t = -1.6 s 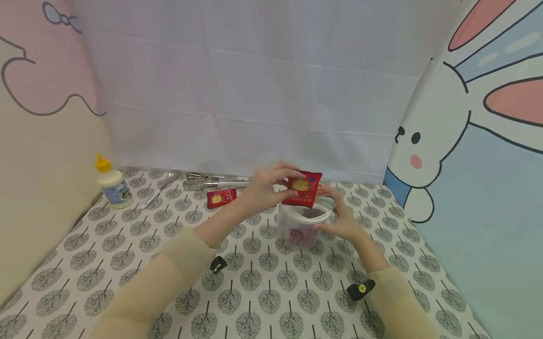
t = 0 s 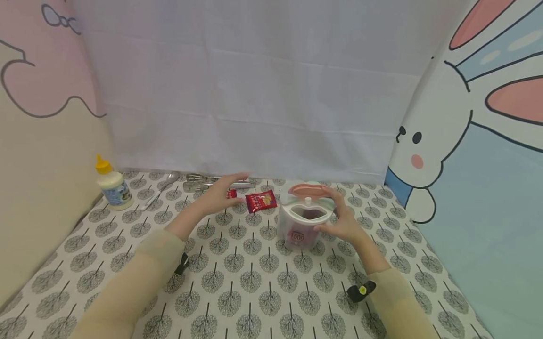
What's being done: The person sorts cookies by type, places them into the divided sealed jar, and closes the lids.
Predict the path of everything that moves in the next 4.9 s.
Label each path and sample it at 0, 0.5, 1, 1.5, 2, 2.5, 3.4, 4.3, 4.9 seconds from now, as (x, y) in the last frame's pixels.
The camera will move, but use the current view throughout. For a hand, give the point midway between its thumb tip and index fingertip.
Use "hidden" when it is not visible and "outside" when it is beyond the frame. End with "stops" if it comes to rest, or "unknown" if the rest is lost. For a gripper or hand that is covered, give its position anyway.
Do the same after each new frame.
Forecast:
red cookie packet: (228, 195) (224, 199) (224, 210) (228, 209) (242, 193) (287, 183) (311, 213) stops
left hand: (246, 189) (226, 204) (228, 210) (234, 206) (242, 188) (281, 183) (305, 210) (263, 193) (262, 202)

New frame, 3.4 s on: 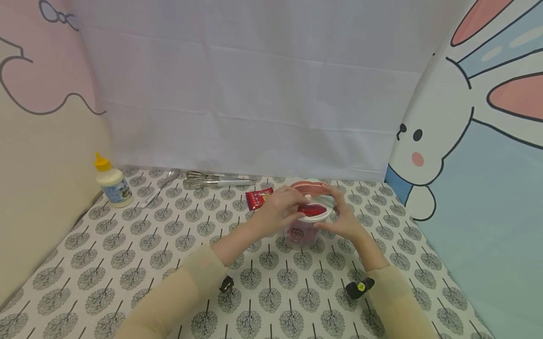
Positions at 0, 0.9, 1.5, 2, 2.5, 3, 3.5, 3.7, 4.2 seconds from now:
red cookie packet: (260, 199) (262, 198) (261, 201) (250, 203) (252, 187) (280, 175) (308, 189) (310, 199) (309, 207)
left hand: (305, 208) (263, 190) (262, 200) (253, 203) (253, 185) (276, 175) (304, 190) (304, 197) (299, 213)

